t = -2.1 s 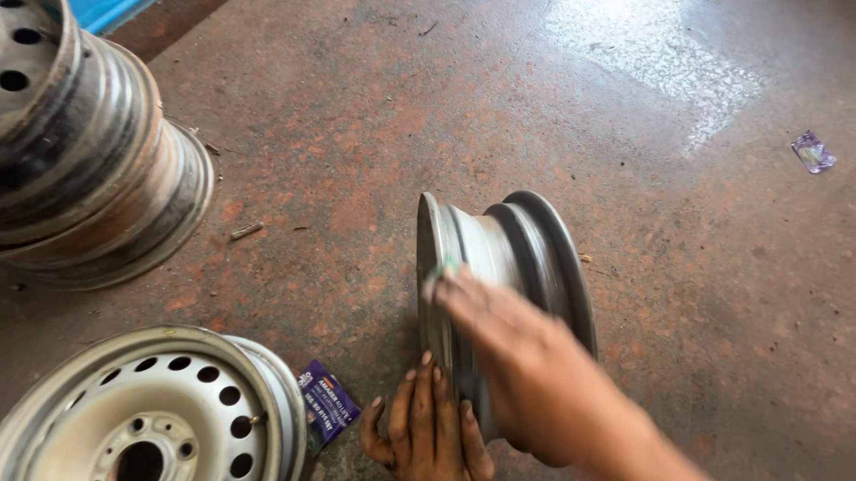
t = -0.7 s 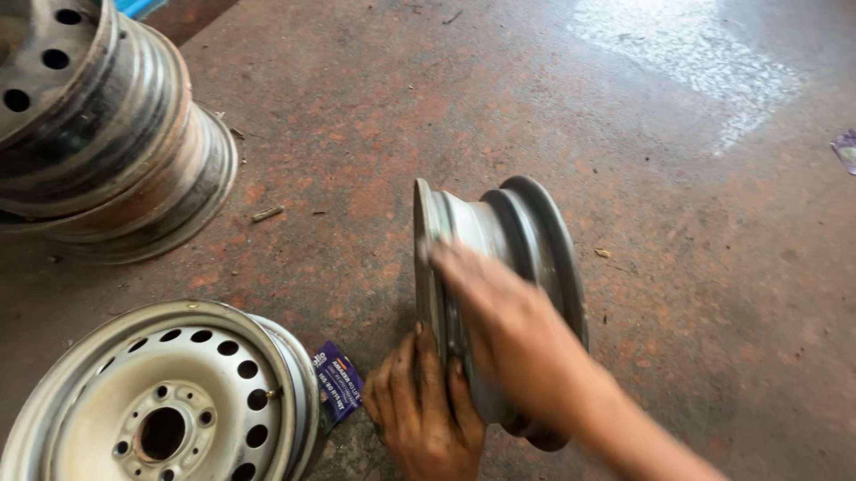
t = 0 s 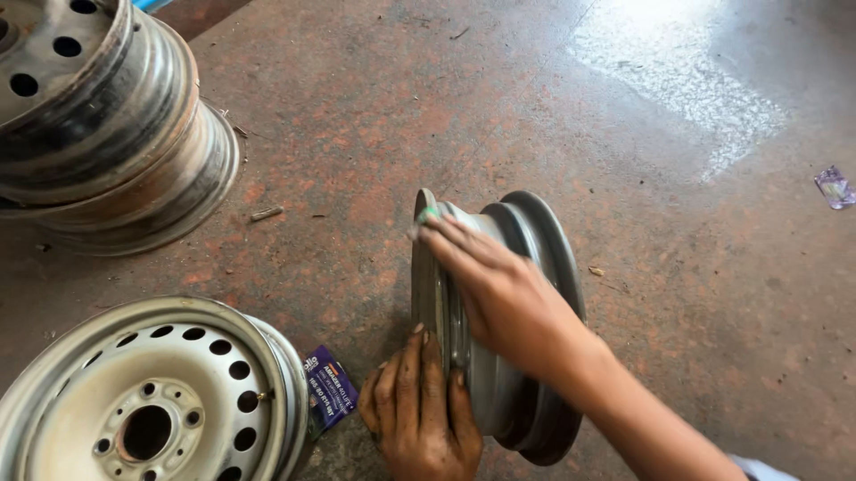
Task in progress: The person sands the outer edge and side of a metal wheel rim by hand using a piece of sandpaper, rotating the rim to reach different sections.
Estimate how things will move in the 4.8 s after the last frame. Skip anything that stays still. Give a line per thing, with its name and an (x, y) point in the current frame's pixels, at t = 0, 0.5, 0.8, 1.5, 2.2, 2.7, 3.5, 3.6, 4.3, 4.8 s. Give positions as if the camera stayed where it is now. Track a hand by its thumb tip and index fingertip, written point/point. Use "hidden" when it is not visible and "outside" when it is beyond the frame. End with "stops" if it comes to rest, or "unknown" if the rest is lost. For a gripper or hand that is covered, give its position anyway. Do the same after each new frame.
silver metal wheel rim: (496, 321) (492, 311) (488, 305) (500, 310) (486, 281) (485, 312) (481, 312) (470, 312) stops
small piece of sandpaper: (424, 220) (442, 277) (438, 251) (431, 301) (414, 168) (428, 297) (432, 321) (404, 261) (390, 235) (413, 287)
left hand: (459, 367)/(431, 334) (454, 358)/(425, 326) (453, 350)/(424, 318) (456, 371)/(426, 335) (451, 372)/(437, 376) (447, 386)/(435, 385) (458, 394)/(445, 382) (449, 387)/(436, 375) (440, 393)/(409, 368) (438, 409)/(411, 383)
right hand: (475, 282)/(428, 230) (483, 347)/(449, 304) (475, 321)/(439, 264) (457, 360)/(419, 319) (447, 217)/(416, 177) (451, 354)/(418, 302) (452, 383)/(418, 334) (467, 351)/(423, 291) (443, 317)/(394, 273) (465, 352)/(406, 306)

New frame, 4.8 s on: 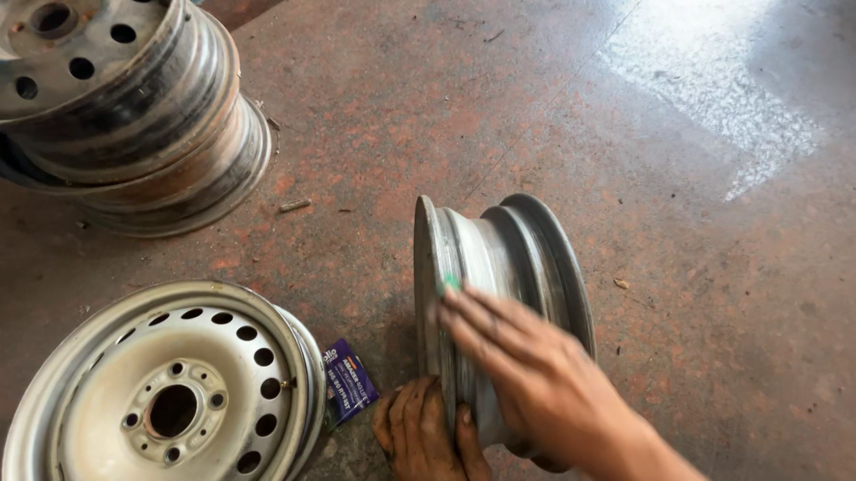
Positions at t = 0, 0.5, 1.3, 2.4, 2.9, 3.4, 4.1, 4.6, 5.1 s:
silver metal wheel rim: (502, 321) (512, 336) (504, 332) (504, 300) (500, 317) (506, 311) (500, 306) (506, 319) (501, 318)
small piece of sandpaper: (447, 286) (447, 231) (432, 249) (430, 299) (441, 203) (430, 293) (454, 202) (420, 301) (431, 190)
left hand: (462, 407)/(436, 379) (459, 396)/(437, 369) (462, 379)/(444, 371) (461, 356)/(433, 335) (453, 383)/(433, 367) (449, 385)/(433, 369) (453, 371)/(440, 371) (433, 382)/(424, 352) (439, 405)/(425, 398)
right hand: (493, 353)/(440, 304) (495, 294)/(448, 250) (481, 312)/(440, 276) (481, 354)/(423, 320) (483, 274)/(444, 230) (481, 347)/(430, 312) (494, 260)/(462, 220) (461, 367)/(424, 316) (481, 241)/(429, 204)

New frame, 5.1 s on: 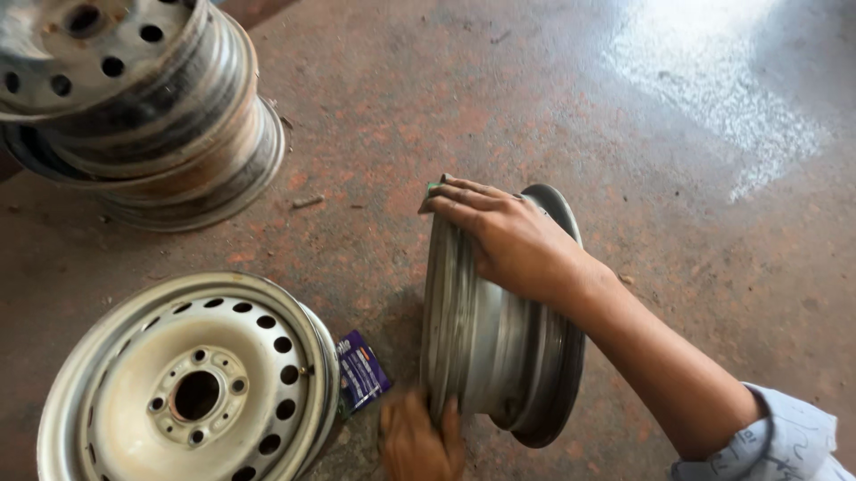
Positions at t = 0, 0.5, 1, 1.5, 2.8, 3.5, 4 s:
silver metal wheel rim: (502, 314) (502, 325) (510, 308) (496, 291) (499, 281) (503, 268) (503, 273)
small piece of sandpaper: (432, 190) (441, 206) (449, 279) (432, 219) (505, 331) (453, 293) (470, 288)
left hand: (442, 398)/(429, 393) (443, 391)/(425, 386) (439, 390)/(424, 380) (451, 359)/(437, 359) (454, 355)/(441, 306) (465, 350)/(465, 349) (474, 363)/(473, 371)
right hand: (480, 238)/(430, 203) (482, 284)/(440, 242) (502, 342)/(448, 286) (480, 292)/(439, 250) (473, 308)/(486, 310) (486, 322)/(463, 277) (507, 320)/(466, 276)

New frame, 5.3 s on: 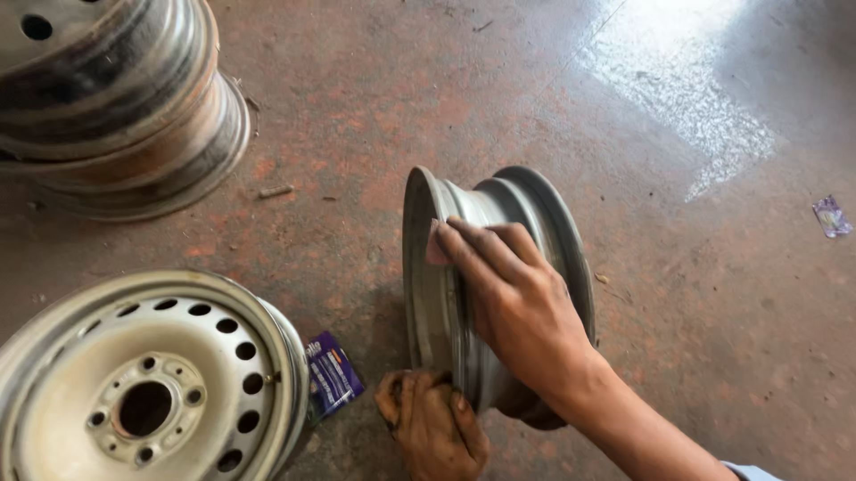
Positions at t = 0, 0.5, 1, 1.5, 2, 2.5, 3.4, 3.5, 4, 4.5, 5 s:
silver metal wheel rim: (495, 294) (503, 282) (479, 260) (467, 228) (476, 216) (478, 222) (471, 238) (479, 246) (472, 265) (466, 254) (475, 179)
small piece of sandpaper: (437, 243) (453, 363) (595, 320) (517, 255) (501, 248) (513, 202) (516, 186) (516, 184) (509, 199) (500, 319) hidden
left hand: (468, 385)/(463, 376) (458, 377)/(453, 359) (450, 361)/(407, 332) (456, 222)/(421, 171) (436, 208)/(409, 179) (431, 238)/(408, 208) (430, 212)/(408, 170) (435, 215)/(414, 173) (426, 267)/(400, 226) (442, 173)/(427, 162) (439, 193)/(417, 155)
right hand: (483, 300)/(454, 249) (498, 370)/(461, 326) (617, 333)/(619, 297) (515, 284)/(534, 232) (512, 276)/(502, 236) (536, 229)/(509, 209) (529, 273)/(514, 234) (531, 194)/(514, 170) (524, 221)/(514, 185) (504, 340)/(516, 301) (526, 213)/(529, 169)

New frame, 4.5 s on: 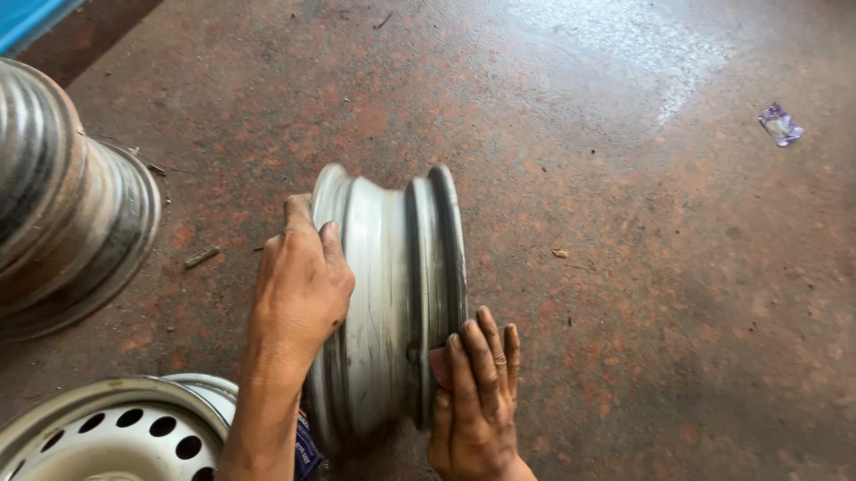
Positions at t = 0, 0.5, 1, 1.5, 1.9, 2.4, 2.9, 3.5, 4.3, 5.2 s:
silver metal wheel rim: (385, 301) (374, 210) (415, 232) (393, 243) (398, 251) (397, 265) (403, 271) (414, 302) (418, 333) (417, 370)
small piece of sandpaper: (441, 366) hidden hidden hidden (507, 279) (478, 280) (447, 281) (450, 224) (475, 270) (501, 310)
left hand: (329, 219)/(312, 207) (335, 240)/(298, 202) (370, 260)/(328, 226) (345, 226)/(298, 184) (348, 259)/(308, 211) (351, 293)/(316, 246) (355, 325)/(319, 280) (363, 369)/(321, 326) (363, 306)/(338, 281) (329, 417)/(304, 395)
right hand: (452, 388)/(454, 341) (443, 235)/(433, 184) (469, 284)/(458, 234) (479, 266)/(493, 205) (512, 314)/(516, 268) (460, 317)/(446, 269) (468, 310)/(448, 263) (469, 237)/(448, 199) (515, 294)/(467, 282) (524, 353)/(489, 319)

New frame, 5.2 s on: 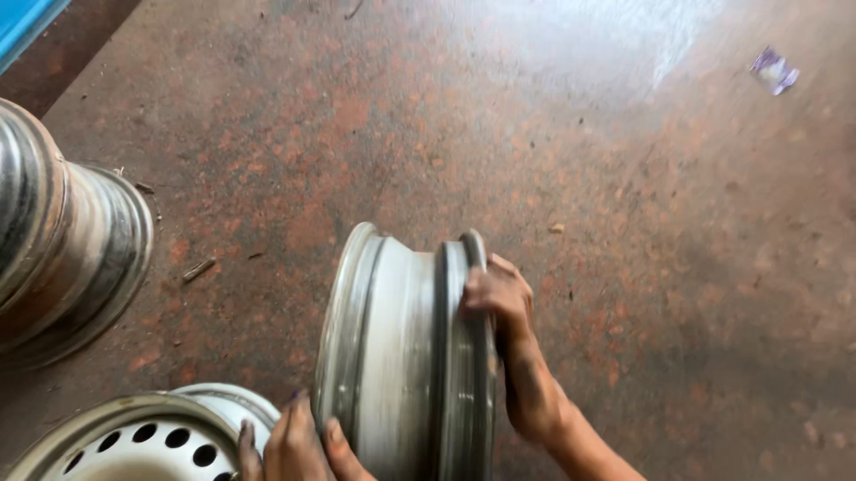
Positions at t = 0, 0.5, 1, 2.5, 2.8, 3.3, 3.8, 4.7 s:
silver metal wheel rim: (405, 358) (405, 361) (402, 375) (400, 351) (398, 361) (411, 388) (367, 385) (385, 319)
small piece of sandpaper: (472, 297) (452, 239) (463, 275) hidden (444, 231) hidden hidden (452, 326)
left hand: (322, 413)/(297, 394) (328, 423)/(308, 401) (322, 439)/(292, 421) (326, 301)/(332, 319) (326, 346)/(324, 357) (350, 395)/(337, 379) (309, 319)/(306, 316) (323, 331)/(310, 332)
right hand: (497, 337)/(462, 306) (496, 255)/(454, 248) (478, 289)/(461, 272) (471, 378)/(453, 377) (465, 230)/(448, 239) (468, 354)/(464, 349) outside (462, 356)/(436, 328)

